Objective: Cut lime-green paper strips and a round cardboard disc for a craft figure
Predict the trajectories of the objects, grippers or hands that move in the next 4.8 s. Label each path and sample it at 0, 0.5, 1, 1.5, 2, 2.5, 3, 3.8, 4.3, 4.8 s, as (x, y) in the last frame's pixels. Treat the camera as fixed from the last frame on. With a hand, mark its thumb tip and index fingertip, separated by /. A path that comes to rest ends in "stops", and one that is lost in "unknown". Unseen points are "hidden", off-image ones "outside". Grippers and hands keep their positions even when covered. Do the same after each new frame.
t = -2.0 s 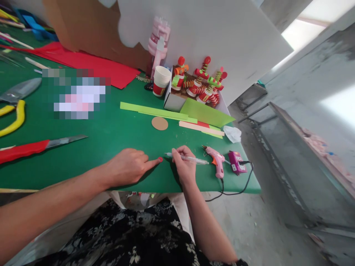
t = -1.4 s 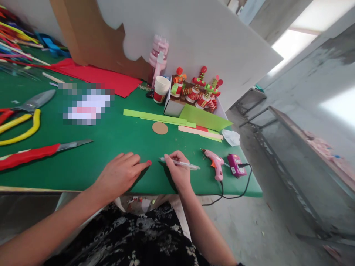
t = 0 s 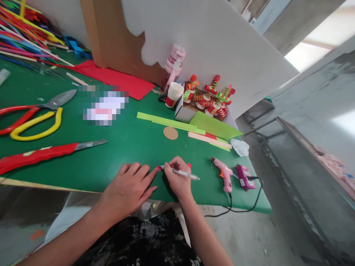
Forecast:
right hand: (166, 162)/(169, 169) (165, 162)/(169, 170) (165, 162)/(169, 170) (164, 163)/(168, 171) (164, 163)/(168, 170) (172, 157)/(172, 162) (168, 171)/(163, 163) (171, 157)/(173, 161) (164, 162)/(168, 167) (164, 163)/(168, 170)

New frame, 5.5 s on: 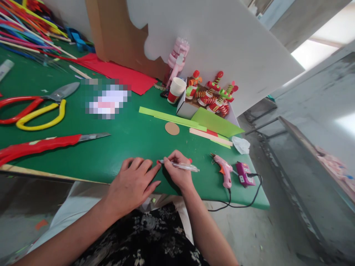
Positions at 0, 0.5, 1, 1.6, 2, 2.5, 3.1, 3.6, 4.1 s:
white translucent pen: (179, 166) (179, 166) (179, 165) (179, 166) (182, 164) (178, 170) (179, 172) (181, 169) (178, 173)
small red paper circle: (159, 162) (159, 162) (159, 162) (159, 162) (160, 163) (157, 173) (154, 173) stops
left hand: (157, 178)/(160, 164) (157, 178)/(160, 164) (157, 179)/(160, 164) (157, 178)/(160, 165) (157, 179)/(161, 166) (151, 184)/(157, 176) (147, 181)/(154, 177) (146, 189)/(153, 177) (151, 187)/(155, 172)
right hand: (164, 157)/(169, 164) (164, 157)/(168, 164) (164, 158)/(168, 164) (164, 158)/(168, 165) (168, 156)/(172, 162) (162, 158)/(155, 160) (162, 160)/(155, 168) (165, 159)/(161, 160) (160, 165)/(166, 168)

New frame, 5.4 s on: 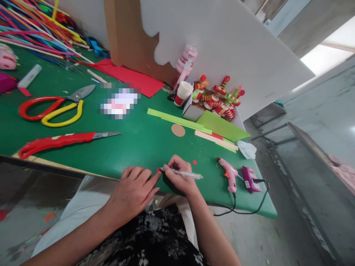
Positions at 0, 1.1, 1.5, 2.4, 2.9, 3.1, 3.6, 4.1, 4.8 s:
left hand: (156, 185)/(161, 173) (156, 185)/(160, 173) (156, 185)/(161, 172) (156, 185)/(161, 173) (156, 185)/(160, 173) (156, 185)/(160, 173) (150, 184)/(158, 174) (143, 181)/(150, 171) (148, 185)/(154, 173)
right hand: (164, 165)/(170, 171) (163, 167)/(169, 172) (163, 166)/(169, 172) (164, 166)/(169, 172) (164, 167)/(169, 172) (164, 167)/(169, 172) (165, 163)/(159, 164) (167, 160)/(160, 165) (167, 163)/(167, 166)

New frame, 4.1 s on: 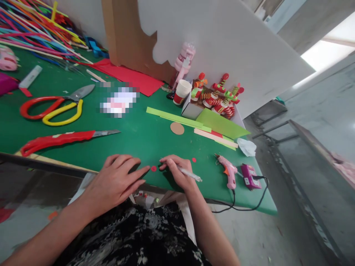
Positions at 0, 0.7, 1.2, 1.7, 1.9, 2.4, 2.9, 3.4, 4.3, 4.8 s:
white translucent pen: (183, 171) (185, 168) (179, 179) (179, 173) (180, 173) (181, 170) (178, 171) stops
left hand: (142, 178)/(150, 168) (148, 181)/(153, 170) (146, 185)/(150, 174) (149, 181)/(154, 168) (151, 183)/(155, 168) (149, 185)/(154, 170) (150, 182)/(154, 170) stops
right hand: (166, 157)/(159, 162) (166, 160)/(166, 163) (160, 165)/(156, 164) (162, 161)/(157, 162) (164, 159)/(161, 160) (162, 160)/(166, 166) (160, 161)/(164, 168) stops

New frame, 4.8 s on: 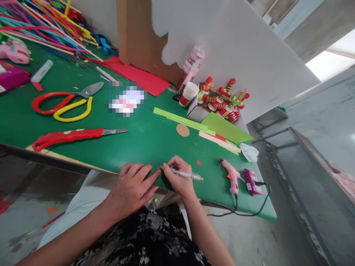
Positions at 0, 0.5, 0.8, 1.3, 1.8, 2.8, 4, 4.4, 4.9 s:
white translucent pen: (183, 174) (182, 174) (183, 174) (183, 173) (186, 183) (196, 180) (186, 194) (192, 183) (189, 175)
left hand: (155, 183)/(160, 172) (155, 183)/(160, 172) (154, 183)/(160, 172) (155, 183)/(159, 172) (154, 183)/(160, 172) (155, 191)/(159, 177) (157, 187)/(159, 172) (152, 192)/(158, 180) (157, 193)/(164, 179)
right hand: (164, 163)/(168, 170) (163, 164)/(168, 171) (163, 164)/(168, 171) (164, 164)/(169, 170) (169, 170)/(162, 168) (181, 163)/(177, 163) (171, 171)/(169, 171) (175, 164)/(174, 165) (172, 162)/(174, 166)

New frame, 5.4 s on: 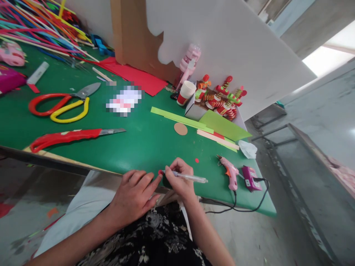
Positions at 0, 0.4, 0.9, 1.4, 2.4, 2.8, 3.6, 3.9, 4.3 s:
white translucent pen: (185, 176) (184, 176) (183, 176) (183, 176) (182, 176) (183, 176) (185, 175) (193, 173) (203, 163)
small red paper circle: (161, 173) (161, 173) (161, 173) (161, 173) (161, 173) (161, 173) (161, 173) (160, 173) (160, 142)
left hand: (157, 190)/(162, 176) (157, 189)/(161, 176) (157, 189)/(161, 176) (157, 189)/(161, 176) (157, 189)/(161, 176) (157, 188)/(161, 177) (156, 189)/(162, 176) (157, 191)/(162, 176) (154, 159)/(163, 144)
right hand: (167, 166)/(171, 174) (165, 165)/(170, 173) (165, 165)/(169, 173) (165, 165)/(169, 174) (164, 166)/(169, 174) (164, 167)/(168, 174) (167, 165)/(171, 172) (180, 157)/(182, 159) (195, 142)/(186, 144)

